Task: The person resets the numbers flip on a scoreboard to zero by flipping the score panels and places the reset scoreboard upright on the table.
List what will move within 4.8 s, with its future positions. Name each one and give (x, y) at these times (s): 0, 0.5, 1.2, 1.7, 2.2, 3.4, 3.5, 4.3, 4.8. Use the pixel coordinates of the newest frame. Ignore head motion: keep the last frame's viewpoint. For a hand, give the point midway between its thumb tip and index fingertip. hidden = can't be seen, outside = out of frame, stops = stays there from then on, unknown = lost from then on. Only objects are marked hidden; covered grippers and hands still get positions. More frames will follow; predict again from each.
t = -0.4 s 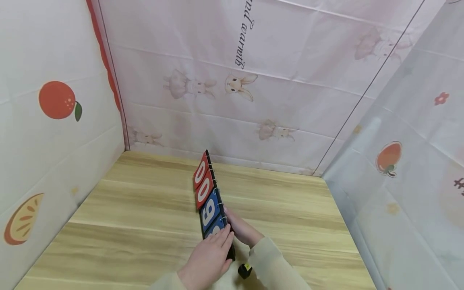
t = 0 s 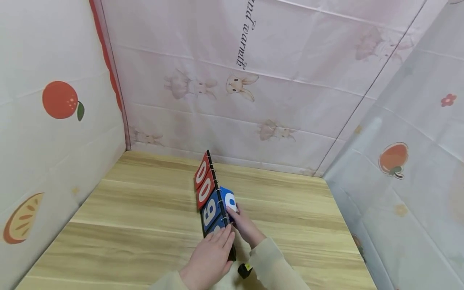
right hand: (229, 204) (243, 198) (240, 193) (219, 201) (212, 208) (214, 209) (215, 202) (219, 208) (225, 209)

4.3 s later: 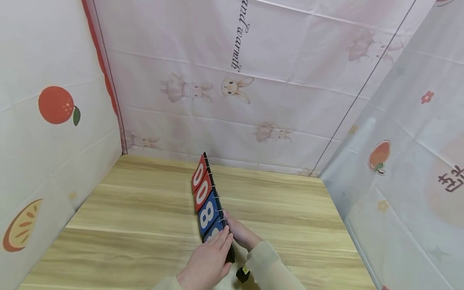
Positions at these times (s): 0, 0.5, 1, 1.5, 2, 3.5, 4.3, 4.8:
right hand: (216, 209) (222, 210) (231, 204) (241, 197) (231, 193) (220, 210) (215, 212) (223, 210)

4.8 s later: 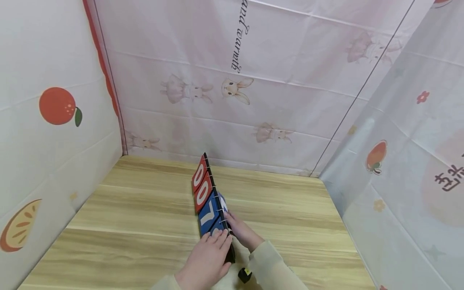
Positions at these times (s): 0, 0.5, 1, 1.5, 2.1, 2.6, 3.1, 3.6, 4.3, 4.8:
right hand: (223, 210) (232, 206) (233, 203) (233, 197) (217, 201) (216, 203) (219, 208) (216, 209) (223, 208) (222, 211)

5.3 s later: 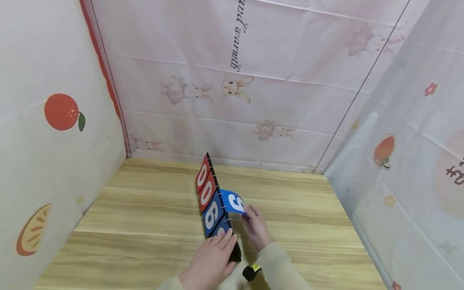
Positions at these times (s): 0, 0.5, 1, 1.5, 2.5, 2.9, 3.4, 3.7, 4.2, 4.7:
right hand: (245, 205) (247, 199) (230, 204) (225, 205) (217, 210) (223, 210) (224, 211) (229, 210) (240, 203) (241, 193)

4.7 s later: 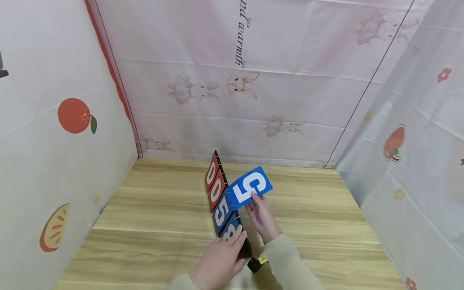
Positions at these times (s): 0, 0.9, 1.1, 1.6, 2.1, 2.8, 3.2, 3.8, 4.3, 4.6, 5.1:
right hand: (249, 189) (223, 203) (221, 204) (223, 195) (225, 195) (229, 208) (233, 206) (247, 202) (251, 190) (249, 190) (232, 196)

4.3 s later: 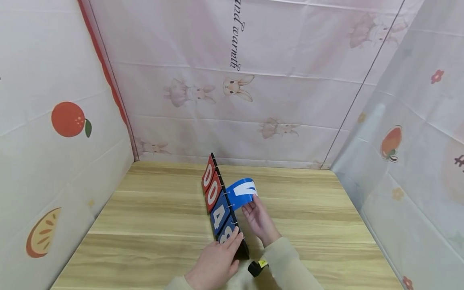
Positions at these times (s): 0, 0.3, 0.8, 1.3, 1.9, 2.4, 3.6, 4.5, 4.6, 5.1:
right hand: (247, 192) (245, 192) (229, 198) (229, 200) (230, 207) (225, 208) (240, 206) (238, 191) (234, 192) (219, 204)

